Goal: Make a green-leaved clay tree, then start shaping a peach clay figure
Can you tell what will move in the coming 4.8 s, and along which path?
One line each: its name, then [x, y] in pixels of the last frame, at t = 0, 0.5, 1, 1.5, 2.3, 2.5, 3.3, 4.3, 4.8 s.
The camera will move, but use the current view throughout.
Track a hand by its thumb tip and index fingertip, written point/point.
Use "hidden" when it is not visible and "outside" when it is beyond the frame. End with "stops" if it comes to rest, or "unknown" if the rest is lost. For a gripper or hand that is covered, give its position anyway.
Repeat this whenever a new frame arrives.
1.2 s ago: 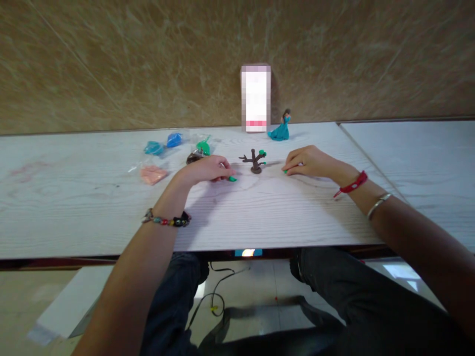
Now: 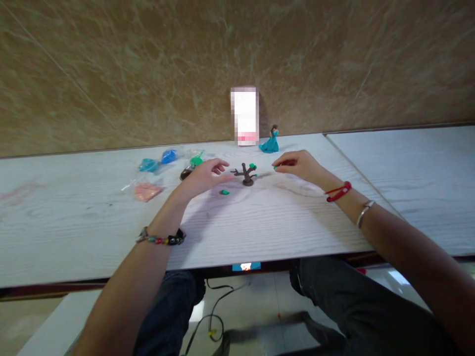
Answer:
small green clay leaf: [275, 168] [260, 167] [255, 172] stops
small green clay leaf: [224, 192] [224, 192] [224, 192] [224, 192] [224, 192] [224, 192] [249, 201] hidden hidden
left hand: [233, 177]/[229, 168] [251, 172]/[248, 166] [252, 171]/[249, 169] [252, 170]/[249, 168] [252, 173]/[250, 168] [245, 175]/[244, 166] [251, 208]/[246, 204] [225, 190]/[224, 190] [226, 190]/[224, 190]
right hand: [273, 172]/[270, 169] [259, 168]/[259, 172] [255, 174]/[257, 169] [254, 174]/[255, 166] [255, 174]/[254, 163] [260, 169]/[259, 160] [252, 203]/[250, 200] [254, 206]/[248, 206] [257, 206]/[251, 208]

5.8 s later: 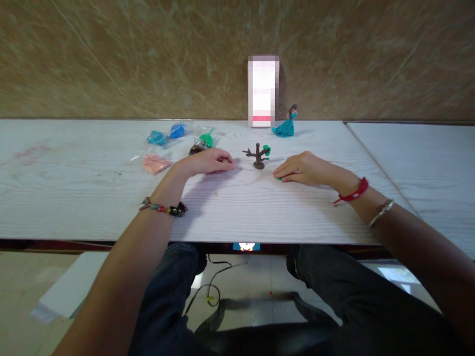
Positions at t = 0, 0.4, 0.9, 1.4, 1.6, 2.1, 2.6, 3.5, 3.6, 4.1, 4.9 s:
small green clay leaf: [280, 178] [277, 173] [274, 167] [271, 162] [264, 162] [263, 162] [263, 156] [247, 143] [247, 143] [246, 156] [241, 154]
left hand: [236, 169]/[233, 171] [236, 169]/[233, 171] [236, 170]/[234, 171] [244, 167]/[243, 161] [251, 166]/[253, 159] [254, 168]/[258, 161] [246, 162]/[249, 154] [254, 158]/[251, 155] [254, 160]/[251, 155] [241, 161]/[241, 161] [240, 154]/[240, 158]
right hand: [278, 184]/[271, 185] [280, 180]/[273, 180] [281, 180]/[276, 180] [272, 165]/[270, 164] [265, 165]/[267, 166] [265, 163]/[268, 166] [266, 157]/[264, 156] [251, 140]/[248, 145] [250, 141]/[248, 147] [248, 158]/[250, 162] [252, 155]/[249, 142]

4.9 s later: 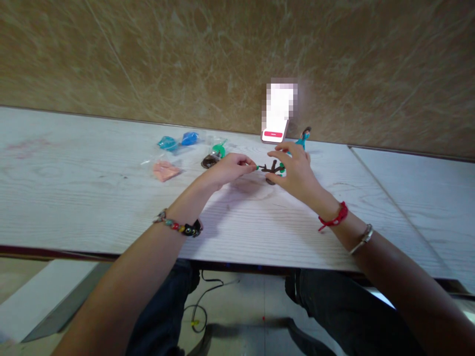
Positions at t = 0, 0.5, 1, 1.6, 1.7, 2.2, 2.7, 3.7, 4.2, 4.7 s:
bag of green clay: [219, 150] [219, 150] [219, 150] [219, 150] [219, 150] [219, 150] [219, 150] [213, 151] [217, 151] [211, 157]
left hand: [256, 168]/[256, 172] [257, 171]/[257, 173] [259, 171]/[258, 174] [261, 171]/[260, 173] [262, 171]/[260, 173] [250, 168]/[249, 165] [211, 149]/[208, 146] [199, 153]/[194, 151] [212, 162]/[207, 152] [189, 152]/[197, 136]
right hand: [268, 170]/[266, 158] [266, 171]/[258, 148] [267, 171]/[257, 148] [266, 173]/[258, 148] [266, 173]/[258, 148] [270, 172]/[263, 141] [295, 140]/[289, 127] [216, 156]/[214, 157] [230, 138]/[227, 138] [219, 144]/[221, 145]

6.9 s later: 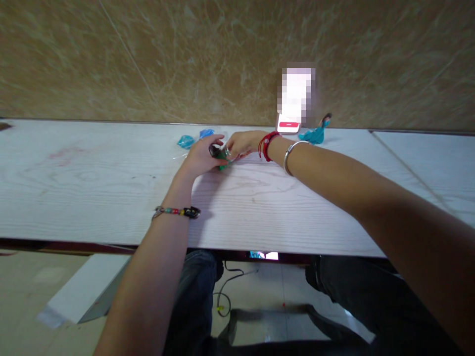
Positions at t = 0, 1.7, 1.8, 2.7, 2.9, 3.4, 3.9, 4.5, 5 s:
bag of green clay: [222, 162] [226, 160] [226, 160] [231, 155] stops
bag of brown clay: [216, 151] [216, 152] [216, 153] [208, 149] stops
strip of green clay: hidden hidden hidden [317, 122] [313, 146] [304, 184] [297, 189] [300, 186] [299, 184]
left hand: [228, 163]/[224, 137] [225, 163]/[221, 148] [224, 163]/[220, 148] [232, 157]/[235, 139] [252, 156]/[255, 144] [234, 149]/[237, 142] [246, 158]/[249, 151] [280, 184]/[275, 185] [303, 190]/[293, 184]

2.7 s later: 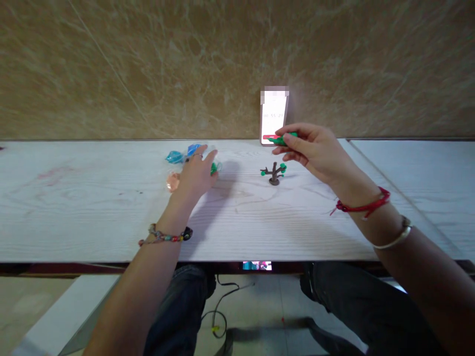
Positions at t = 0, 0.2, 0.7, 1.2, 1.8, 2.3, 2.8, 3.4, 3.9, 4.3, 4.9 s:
strip of green clay: [283, 139] [284, 159] [284, 194] [279, 199] [281, 195] [280, 194] [279, 192] [284, 175] [276, 191] [283, 189] [290, 192]
left hand: [217, 171]/[219, 154] [234, 169]/[237, 158] [218, 163]/[221, 156] [230, 171]/[233, 164] [261, 194]/[258, 196] [284, 199]/[275, 194] [275, 193]/[274, 196] [260, 192]/[259, 194] [274, 198]/[275, 191] [259, 195]/[260, 198] [247, 182]/[244, 183]
right hand: [278, 136]/[271, 135] [274, 163]/[273, 164] [281, 200]/[278, 195] [274, 204]/[269, 201] [281, 200]/[273, 193] [281, 195]/[276, 196] [277, 195]/[276, 193] [296, 175]/[295, 176] [284, 192]/[282, 192] [287, 190]/[284, 192] [288, 196]/[283, 196]

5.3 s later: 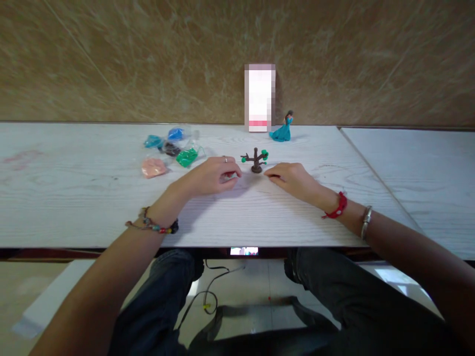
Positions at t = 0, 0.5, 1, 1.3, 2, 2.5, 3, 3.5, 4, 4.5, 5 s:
right hand: [270, 179]/[260, 180] [266, 184]/[262, 183] [277, 181]/[271, 181] [286, 180]/[277, 179] [291, 181]/[281, 182] [296, 179]/[285, 180] [296, 177]/[286, 176] [297, 178]/[287, 175] [287, 174]/[279, 175] stops

